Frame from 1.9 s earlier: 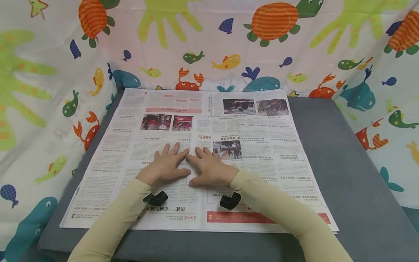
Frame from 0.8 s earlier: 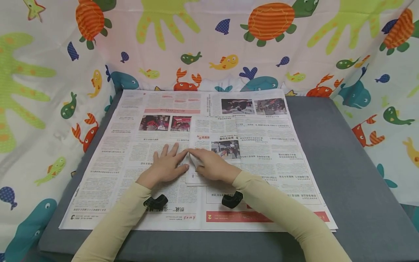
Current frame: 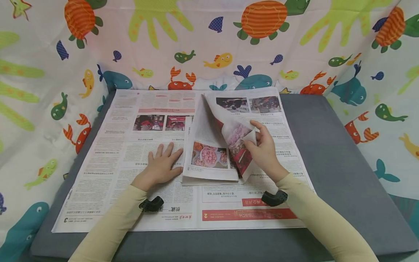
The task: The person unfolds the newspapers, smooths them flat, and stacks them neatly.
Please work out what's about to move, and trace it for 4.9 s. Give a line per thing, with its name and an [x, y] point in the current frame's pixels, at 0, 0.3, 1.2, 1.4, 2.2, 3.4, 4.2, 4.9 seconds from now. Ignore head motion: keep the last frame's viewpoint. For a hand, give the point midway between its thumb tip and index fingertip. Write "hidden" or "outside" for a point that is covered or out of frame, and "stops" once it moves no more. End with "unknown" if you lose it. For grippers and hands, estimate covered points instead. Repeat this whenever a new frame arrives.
newspaper with red masthead and colorful flower photos: [223, 146] [231, 147] [237, 147] [237, 147] [229, 151] [232, 147] stops
left hand: [184, 157] [185, 157] [186, 158] [186, 158] [214, 189] [231, 149] unknown
right hand: [249, 131] [270, 139] [296, 146] [287, 142] [275, 111] [232, 118] [271, 148] [272, 148]

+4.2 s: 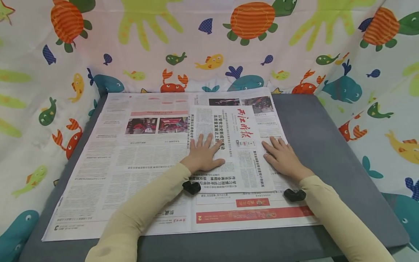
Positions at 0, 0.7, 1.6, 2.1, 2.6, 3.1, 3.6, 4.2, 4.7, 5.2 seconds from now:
newspaper with red masthead and colorful flower photos: [225, 147] [225, 146] [225, 147] [224, 147] [226, 146] [214, 142] [191, 142] [187, 147] [189, 150] [189, 150]

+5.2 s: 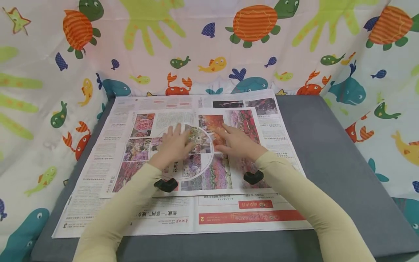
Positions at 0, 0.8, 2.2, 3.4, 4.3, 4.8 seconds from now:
newspaper with red masthead and colorful flower photos: [192, 151] hidden [205, 154] [208, 153] [205, 152] [205, 152]

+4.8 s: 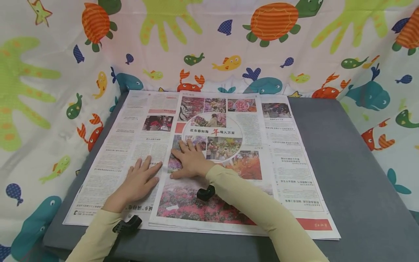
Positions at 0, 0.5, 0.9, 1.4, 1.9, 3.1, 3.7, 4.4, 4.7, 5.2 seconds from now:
left hand: [162, 169] [163, 168] [164, 166] [168, 166] [158, 166] [116, 164] stops
right hand: [173, 161] [174, 159] [177, 152] [178, 143] [212, 106] [326, 158] [319, 175] [322, 177] [324, 179] [324, 183]

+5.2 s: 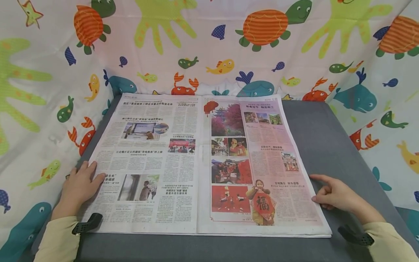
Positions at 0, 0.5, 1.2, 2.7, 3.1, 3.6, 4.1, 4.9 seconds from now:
left hand: [102, 168] [103, 167] [105, 163] [203, 145] [182, 141] [136, 139] stops
right hand: [310, 187] [308, 187] [309, 177] [207, 147] [231, 143] [275, 143] [276, 143] unknown

